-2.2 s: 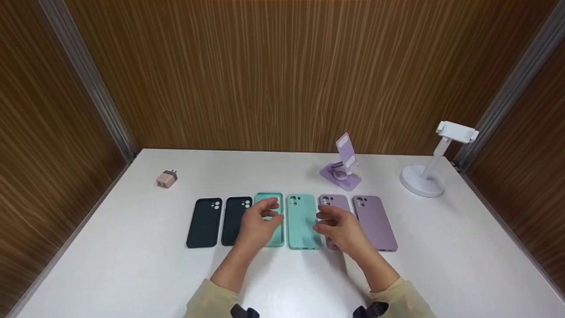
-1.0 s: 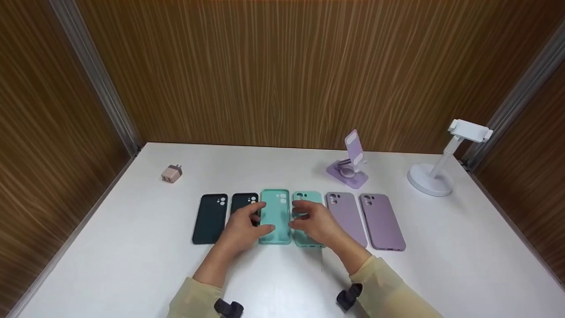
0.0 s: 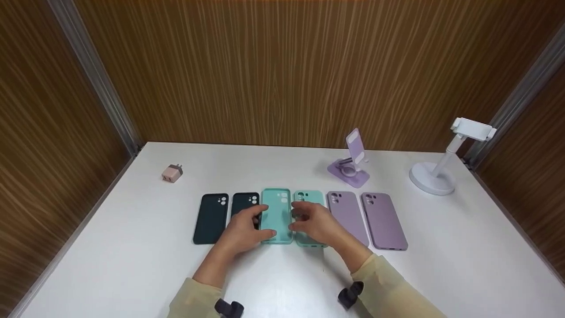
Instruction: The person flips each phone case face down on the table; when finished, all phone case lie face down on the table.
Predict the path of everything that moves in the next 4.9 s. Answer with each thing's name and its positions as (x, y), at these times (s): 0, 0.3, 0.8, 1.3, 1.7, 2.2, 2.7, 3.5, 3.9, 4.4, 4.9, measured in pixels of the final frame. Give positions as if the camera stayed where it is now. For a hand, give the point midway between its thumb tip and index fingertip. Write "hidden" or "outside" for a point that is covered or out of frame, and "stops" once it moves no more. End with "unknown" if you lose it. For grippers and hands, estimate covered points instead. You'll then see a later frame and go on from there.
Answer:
left hand: (276, 217) (276, 219) (277, 223) (280, 222) (280, 221) (281, 217) (286, 215) (282, 209) (279, 206) (273, 199) (271, 199)
right hand: (295, 212) (295, 210) (296, 207) (297, 204) (296, 203) (293, 201) (293, 200) (288, 200) (284, 199) (279, 204) (279, 206)

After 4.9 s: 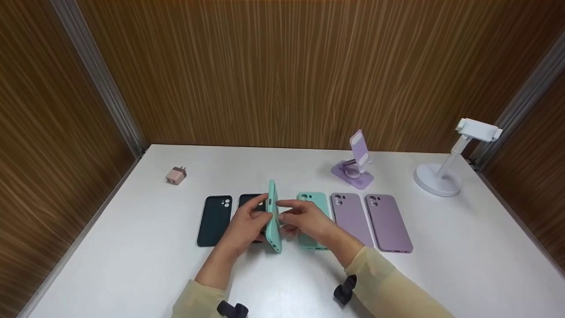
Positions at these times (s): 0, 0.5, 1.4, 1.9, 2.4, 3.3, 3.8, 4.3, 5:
left hand: (274, 201) (272, 201) (272, 201) (272, 208) (274, 210) (273, 214) stops
right hand: (282, 208) (284, 208) (296, 202) (299, 204) (300, 206) (299, 208) stops

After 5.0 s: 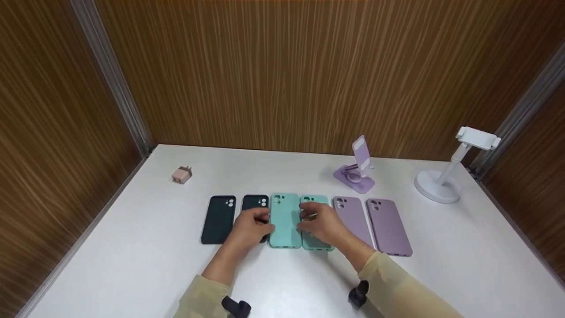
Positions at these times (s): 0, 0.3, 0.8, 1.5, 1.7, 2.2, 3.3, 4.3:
left hand: (276, 216) (270, 207) (248, 202) (249, 209) (249, 210) (249, 211) (247, 208) (252, 203)
right hand: (303, 213) (299, 209) (274, 205) (270, 209) (271, 210) stops

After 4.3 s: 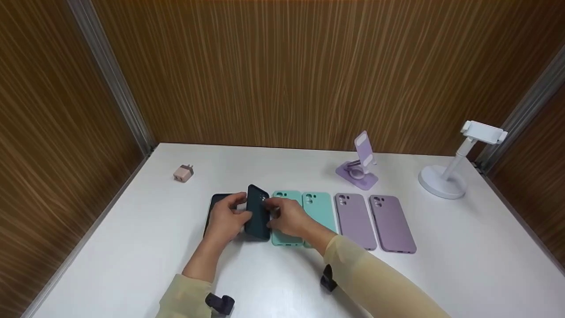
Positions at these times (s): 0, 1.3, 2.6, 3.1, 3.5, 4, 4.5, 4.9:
left hand: (253, 201) (260, 199) (267, 203) (265, 204) (264, 206) (262, 203) (254, 198) (252, 198)
right hand: (271, 212) (265, 196) (270, 196) (271, 196) stops

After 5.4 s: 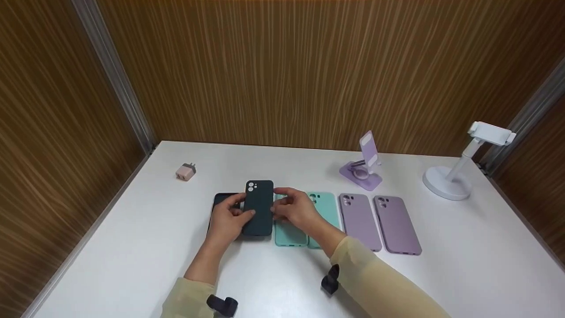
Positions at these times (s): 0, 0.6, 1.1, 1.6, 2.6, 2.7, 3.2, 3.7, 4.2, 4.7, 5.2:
left hand: (255, 200) (254, 203) (254, 205) (255, 206) (226, 191) (222, 193) (217, 201) (219, 205) stops
right hand: (278, 197) (278, 200) (278, 203) (278, 204) (259, 198) (254, 199) (242, 202) (242, 208) stops

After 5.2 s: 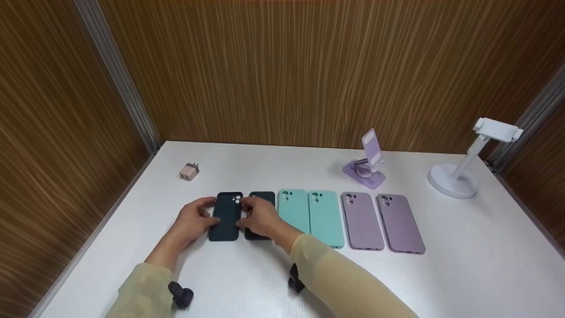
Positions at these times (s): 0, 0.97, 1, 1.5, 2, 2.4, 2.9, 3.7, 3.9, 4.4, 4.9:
dark green phone case: (225, 216) (225, 216) (225, 216) (226, 216) (227, 214) (228, 212) (229, 212) (231, 210) (233, 211) stops
left hand: (220, 206) (220, 206) (220, 206) (221, 204) (221, 200) (224, 197) (227, 195) (230, 192) (233, 192) (239, 201) (238, 203)
right hand: (244, 209) (243, 210) (243, 209) (243, 210) (243, 210) (244, 210) (243, 208) (241, 194) stops

